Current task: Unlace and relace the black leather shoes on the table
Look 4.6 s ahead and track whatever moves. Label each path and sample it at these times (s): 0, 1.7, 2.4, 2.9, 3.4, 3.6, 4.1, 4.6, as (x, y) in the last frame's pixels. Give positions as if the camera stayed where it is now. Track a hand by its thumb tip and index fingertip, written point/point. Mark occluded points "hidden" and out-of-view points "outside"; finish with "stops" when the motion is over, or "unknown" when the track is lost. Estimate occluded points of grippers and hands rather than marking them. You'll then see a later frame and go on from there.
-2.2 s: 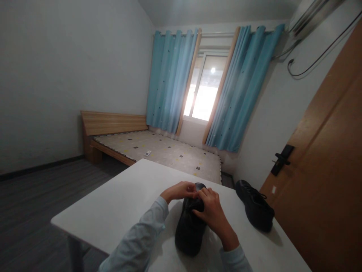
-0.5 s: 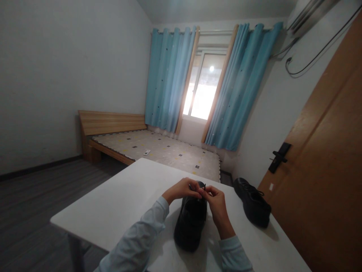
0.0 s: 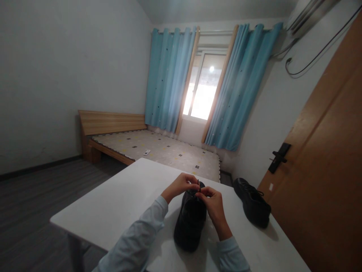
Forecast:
black leather shoe: (191, 219) (194, 210) (191, 213) (191, 224) (191, 220) stops
black shoelace: (199, 190) (209, 211) (201, 214) (207, 189) (192, 181) (190, 181) (192, 182) (194, 191)
left hand: (200, 188)/(198, 187) (205, 211)/(209, 214) (215, 239)/(215, 255) (207, 186)/(208, 189) (186, 163)/(183, 165) (185, 166)/(181, 169) stops
right hand: (196, 193)/(198, 194) (194, 200)/(195, 191) (190, 201)/(192, 193) (190, 199)/(193, 192) (190, 200)/(192, 193) (194, 196)/(193, 194) (197, 194)/(198, 196) (207, 185)/(206, 188)

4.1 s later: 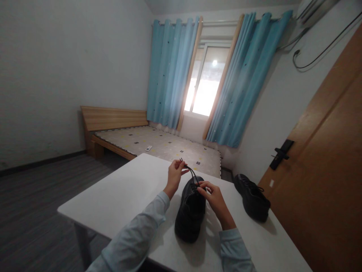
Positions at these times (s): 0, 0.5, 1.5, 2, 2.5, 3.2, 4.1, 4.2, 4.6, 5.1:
black shoelace: (193, 177) (194, 185) (198, 182) (200, 179) (204, 182) (204, 181) (204, 181) (204, 181) (203, 183) (200, 185)
left hand: (185, 161)/(183, 163) (184, 162)/(182, 164) (199, 172)/(196, 172) (194, 177)/(191, 169) (201, 184)/(195, 189) (204, 188)/(201, 185) (203, 183)/(197, 183) (203, 185)/(197, 183) (199, 182)/(198, 184) (194, 171)/(194, 177)
right hand: (198, 188)/(198, 190) (208, 180)/(207, 182) (197, 186)/(197, 192) (202, 181)/(201, 184) (207, 180)/(208, 183) (206, 180)/(206, 182) (207, 180)/(204, 179) (207, 179)/(205, 179) (210, 180)/(209, 182) (212, 180)/(209, 183)

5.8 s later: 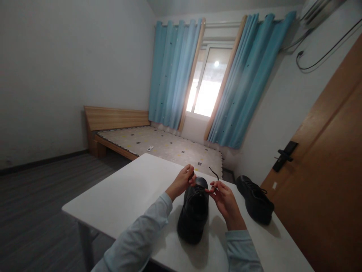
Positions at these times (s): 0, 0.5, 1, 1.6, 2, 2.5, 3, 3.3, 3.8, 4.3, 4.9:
left hand: (195, 166)/(192, 173) (196, 170)/(191, 175) (198, 174)/(193, 179) (201, 194)/(196, 191) (200, 194)/(196, 192) (199, 193)/(195, 192) (200, 193)/(195, 192) (198, 193)/(195, 193) (192, 191)/(194, 191) (196, 183)/(198, 186) (201, 187)/(200, 186)
right hand: (216, 182)/(216, 188) (214, 185)/(216, 189) (214, 186)/(215, 188) (217, 183)/(218, 177) (203, 196)/(208, 199) (205, 194)/(206, 206) (205, 193)/(199, 191) (203, 190)/(198, 188) (204, 191)/(199, 188) (206, 190)/(200, 187) (203, 190)/(199, 187)

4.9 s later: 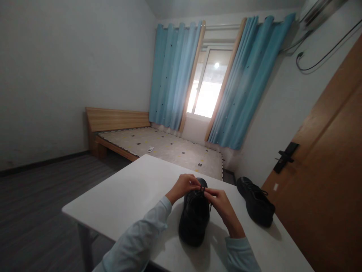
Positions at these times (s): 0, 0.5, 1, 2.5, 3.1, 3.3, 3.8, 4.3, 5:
left hand: (201, 188)/(201, 187) (203, 192)/(201, 191) (201, 191)/(201, 191) (198, 190)/(198, 190) (196, 191)/(195, 192) (195, 192)/(194, 193) (193, 192)/(191, 194) (193, 192)/(191, 195) (199, 191)/(192, 194)
right hand: (203, 192)/(199, 189) (202, 192)/(198, 190) (203, 192)/(201, 191) (206, 189)/(208, 193) (209, 193)/(211, 197) (210, 195)/(212, 199) (210, 198)/(213, 202) (210, 198)/(213, 202) (208, 194)/(213, 203)

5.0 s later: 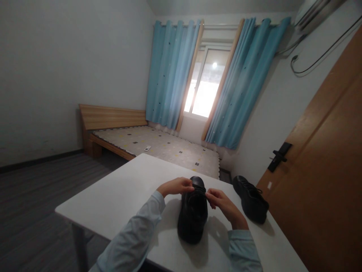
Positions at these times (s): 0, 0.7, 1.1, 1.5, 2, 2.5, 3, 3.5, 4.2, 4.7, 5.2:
black leather shoe: (193, 212) (193, 212) (193, 212) (193, 212) (191, 210) (193, 210) (201, 205) (226, 194) (231, 193) (230, 192) (228, 189)
black shoelace: (199, 191) (199, 193) (198, 191) (197, 192) (197, 192) (198, 191) (207, 187) (228, 182) stops
left hand: (196, 190)/(189, 193) (194, 192)/(188, 194) (191, 182)/(187, 186) (187, 185)/(188, 184) (187, 185)/(188, 184) (186, 185)/(187, 184) (186, 184)/(186, 184) (186, 187)/(186, 187) (186, 189)/(187, 189) stops
right hand: (205, 193)/(210, 201) (206, 196)/(212, 205) (205, 193)/(209, 200) (212, 184)/(213, 187) (190, 224)/(190, 218) (195, 223)/(194, 221) (207, 207)/(207, 208) (230, 195)/(231, 195) (233, 195)/(235, 194) (237, 196)/(237, 190) (223, 198)/(221, 197)

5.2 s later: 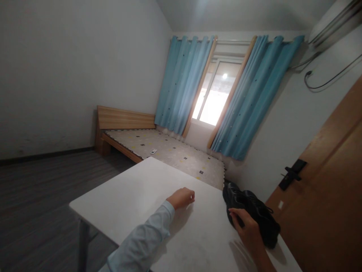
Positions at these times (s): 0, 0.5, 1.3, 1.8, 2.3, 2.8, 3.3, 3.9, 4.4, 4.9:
black leather shoe: (237, 205) (237, 205) (238, 207) (238, 207) (223, 202) (212, 211) (199, 224) (197, 224) stops
black shoelace: (236, 194) (236, 194) (236, 194) (236, 194) (224, 188) (218, 197) (206, 205) (205, 206) stops
left hand: (193, 201)/(193, 200) (193, 201)/(193, 201) (193, 201)/(193, 201) (194, 200)/(194, 200) (194, 196)/(194, 198) (197, 188)/(197, 189) (206, 195)/(208, 194) (206, 195)/(209, 198) (206, 196)/(209, 198) (205, 192)/(208, 197)
right hand: (233, 214)/(230, 212) (215, 225)/(210, 225) (242, 214)/(243, 207) (241, 212)/(241, 207) (225, 213)/(226, 209) (213, 226)/(211, 221) (200, 242)/(198, 235) (214, 230)/(208, 220) (208, 203)/(213, 205) (207, 207)/(212, 213)

